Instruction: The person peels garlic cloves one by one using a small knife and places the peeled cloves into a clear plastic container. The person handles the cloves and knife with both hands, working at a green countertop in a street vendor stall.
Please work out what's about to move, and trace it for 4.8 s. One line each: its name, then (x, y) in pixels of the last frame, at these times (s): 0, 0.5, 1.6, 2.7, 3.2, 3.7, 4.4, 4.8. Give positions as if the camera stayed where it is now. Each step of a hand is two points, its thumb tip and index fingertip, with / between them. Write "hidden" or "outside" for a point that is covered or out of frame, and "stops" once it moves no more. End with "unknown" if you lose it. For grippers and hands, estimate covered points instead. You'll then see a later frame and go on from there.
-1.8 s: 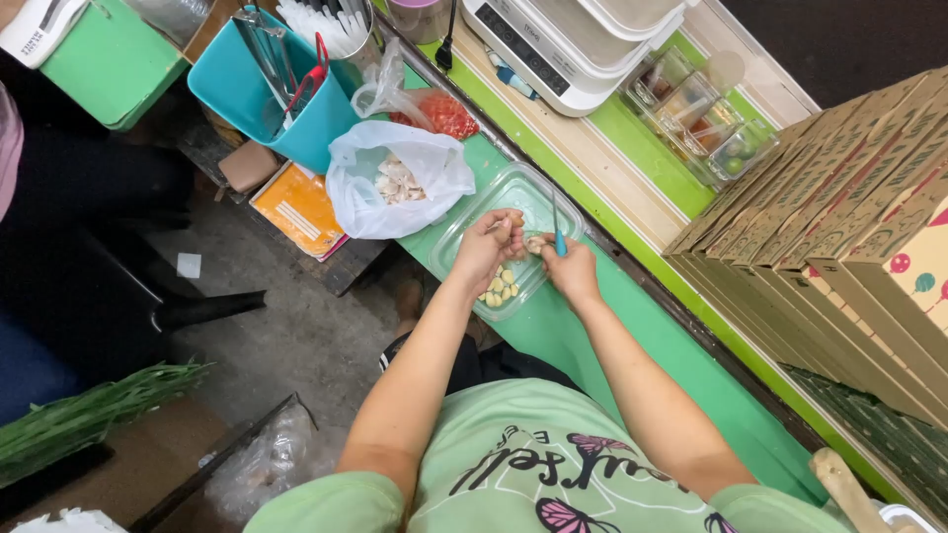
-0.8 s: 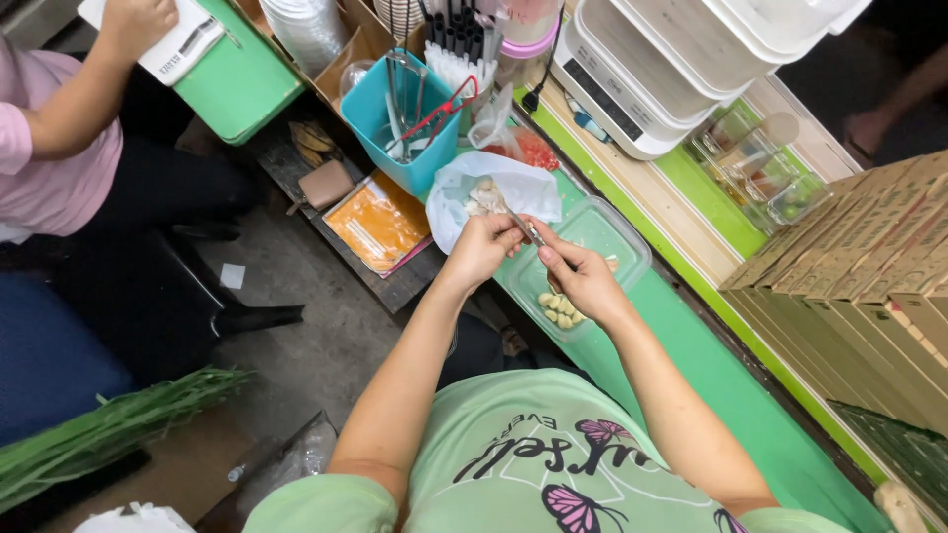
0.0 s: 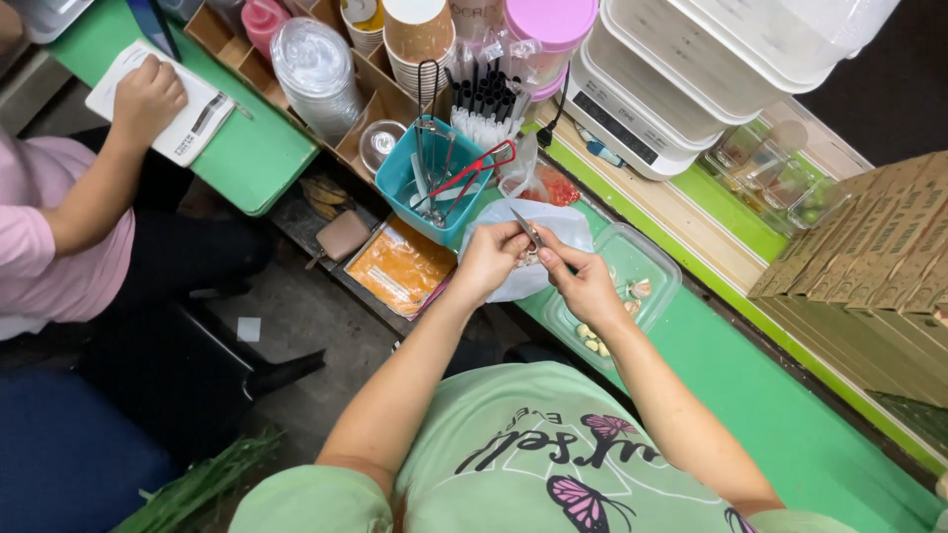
small blue-handled knife: (538, 241) (551, 259) (532, 254) (539, 257) (538, 267) (535, 261) (524, 258) (534, 271)
garlic clove: (529, 237) (534, 235) (504, 248) (529, 244) (527, 245) (510, 245) stops
left hand: (530, 233)/(539, 232) (528, 234)/(538, 220) (506, 245)/(511, 232) (531, 245)/(528, 236) (528, 240)/(528, 231) (513, 253)/(509, 235) (519, 243)/(514, 234) (516, 244)/(513, 232)

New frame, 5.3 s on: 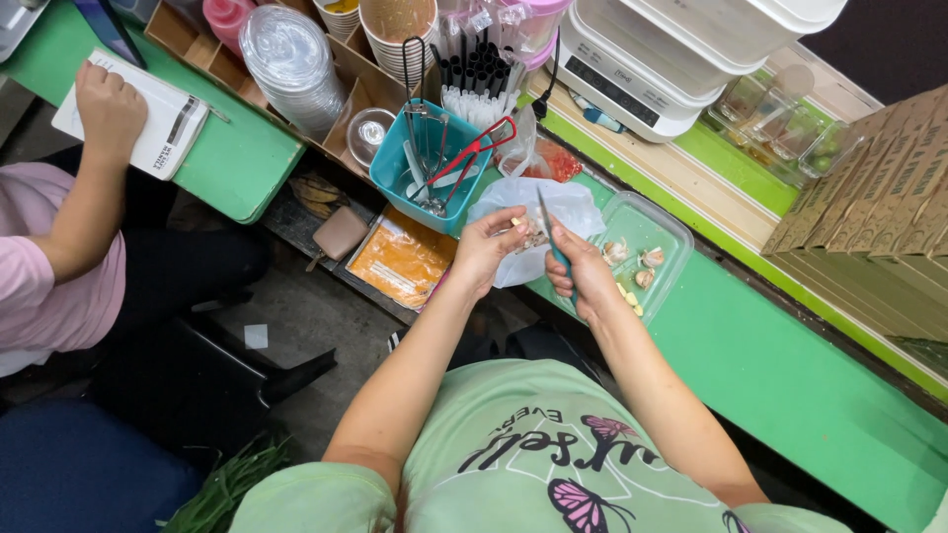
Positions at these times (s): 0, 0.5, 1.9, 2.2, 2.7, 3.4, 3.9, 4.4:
small blue-handled knife: (555, 249) (541, 241) (542, 230) (542, 221) (556, 235) (542, 241) stops
garlic clove: (518, 221) (525, 217) (527, 210) (528, 208) (533, 207) (517, 220) stops
left hand: (528, 225)/(522, 207) (526, 222)/(519, 204) (530, 216)/(525, 200) (529, 213)/(525, 198) (531, 202)/(533, 193) (519, 222)/(523, 207) stops
right hand: (555, 226)/(542, 212) (537, 238)/(532, 215) (542, 232)/(536, 205) (547, 225)/(538, 201) (559, 219)/(546, 204) (541, 237)/(536, 223) (537, 251)/(531, 219) (542, 257)/(534, 227)

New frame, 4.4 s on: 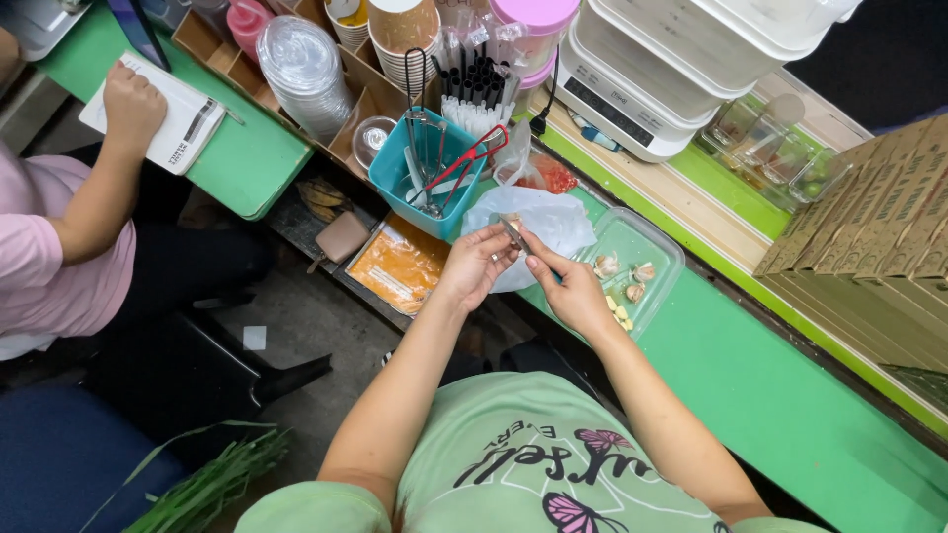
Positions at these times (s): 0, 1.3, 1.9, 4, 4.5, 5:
small blue-handled knife: (524, 246) (666, 274) (658, 276) (863, 326) hidden hidden
garlic clove: (512, 227) (591, 316) hidden hidden hidden hidden
left hand: (513, 233)/(517, 225) (597, 330)/(588, 312) (625, 323)/(616, 300) (303, 53)/(334, 114) unknown
right hand: (529, 259)/(523, 231) (663, 276)/(648, 283) (661, 294)/(661, 288) unknown

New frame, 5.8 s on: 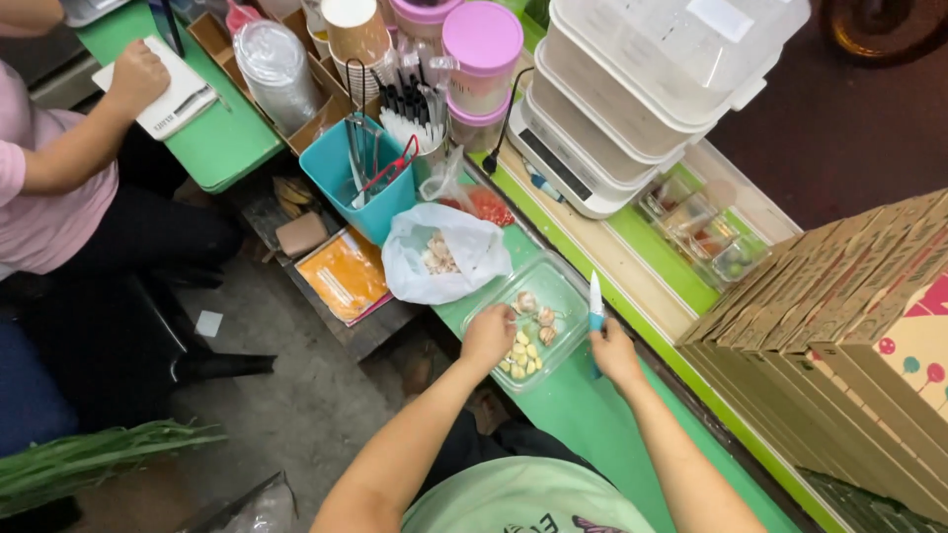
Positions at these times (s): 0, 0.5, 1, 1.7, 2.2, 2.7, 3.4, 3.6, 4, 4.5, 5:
small blue-handled knife: (595, 317) (594, 336) (604, 326) (594, 309) (588, 314) (573, 308) (565, 310) (563, 307) (555, 311) (558, 295) (495, 306)
garlic clove: hidden hidden hidden hidden hidden hidden hidden hidden (522, 321) (515, 286) (491, 297)
partial garlic bulb: (545, 315) (545, 315) (545, 315) (545, 315) (545, 315) (558, 322) (549, 326) (546, 324) (550, 343) stops
left hand: (512, 326)/(511, 320) (511, 329)/(513, 326) (552, 318)/(556, 316) (509, 317)/(509, 307) (544, 338)/(541, 325) (559, 330)/(565, 314) (548, 333)/(559, 316) (546, 324)/(552, 317) (522, 321)/(524, 315) (512, 288)/(508, 284) (490, 295)/(488, 289)
right hand: (590, 332)/(594, 331) (579, 343)/(586, 351) (589, 336)/(590, 346) (574, 319)/(571, 315) (571, 325)/(566, 321) (553, 317)/(566, 337) (555, 322)/(558, 336) (551, 320)/(545, 328) (547, 313)/(549, 318) (555, 300)/(557, 284) (508, 314)/(499, 289)

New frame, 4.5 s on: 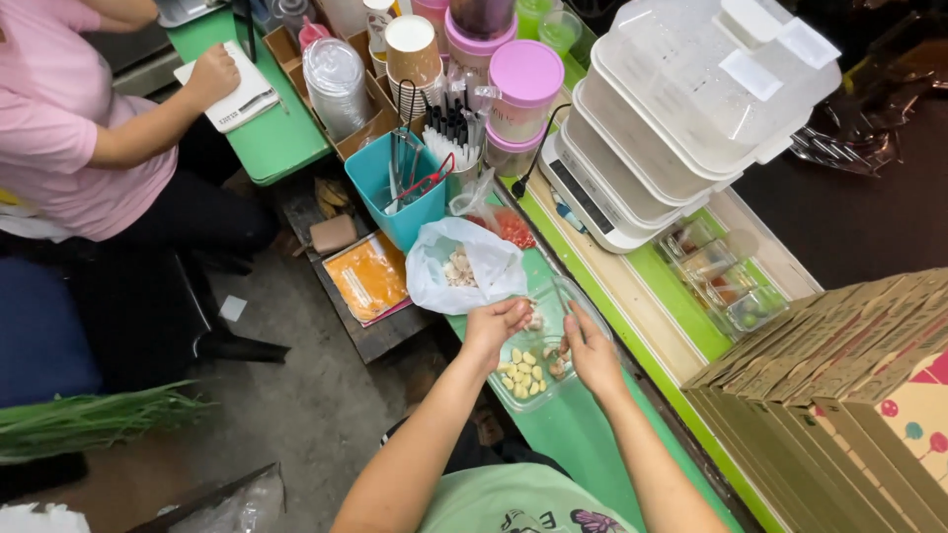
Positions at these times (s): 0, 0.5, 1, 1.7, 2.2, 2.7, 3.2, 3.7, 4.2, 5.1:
small blue-handled knife: (567, 312) (511, 312) (478, 295) (451, 265) (445, 274) (466, 274) (442, 263) (441, 253) (432, 239) (448, 265)
garlic clove: (529, 303) (503, 309) (475, 292) (444, 260) (442, 256) (423, 252) (442, 261) (450, 261) (447, 260) (442, 239)
left hand: (525, 305)/(522, 300) (503, 306)/(502, 301) (474, 291)/(478, 286) (440, 260)/(449, 261) (440, 259)/(448, 255) (417, 249)/(430, 246) (439, 254)/(446, 255) (451, 255)/(460, 257) (449, 250)/(460, 254) (444, 230)/(458, 227)
right hand: (565, 319)/(568, 306) (518, 325)/(512, 301) (484, 308)/(476, 286) (455, 272)/(456, 258) (447, 258)/(445, 254) (464, 266)/(468, 263) (441, 269)/(448, 250) (441, 264)/(446, 242) (431, 244)/(437, 222) (452, 250)/(452, 240)

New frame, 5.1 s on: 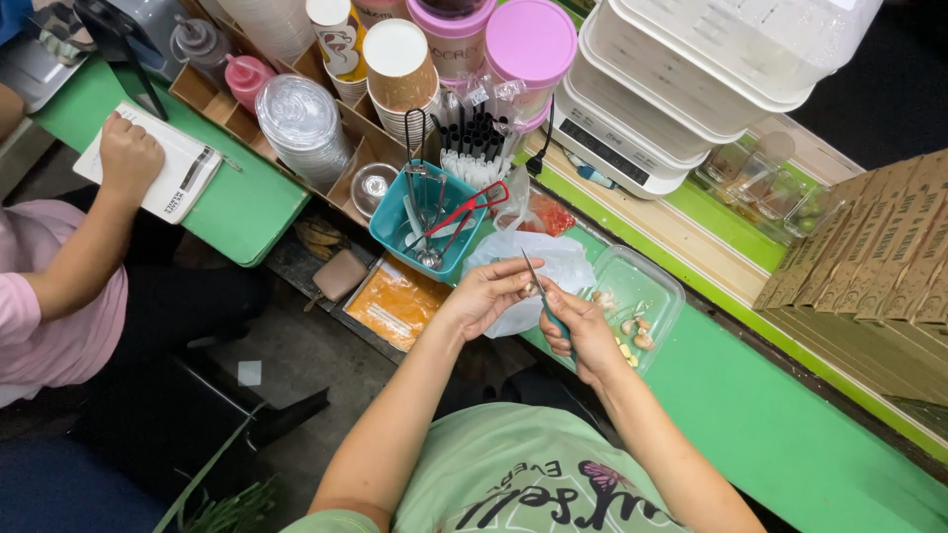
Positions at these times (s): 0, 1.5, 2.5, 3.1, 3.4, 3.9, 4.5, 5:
small blue-handled knife: (548, 308) (549, 299) (533, 290) (541, 298) (533, 286) (541, 290) (561, 298) (546, 301)
garlic clove: (530, 281) (525, 266) (518, 266) (514, 266) (521, 265) (531, 264) (530, 269) (503, 274)
left hand: (533, 274)/(539, 260) (536, 278)/(525, 256) (528, 278)/(520, 253) (524, 275)/(517, 247) (530, 278)/(523, 248) (538, 276)/(534, 253) (528, 267)/(534, 248) (505, 276)/(504, 255)

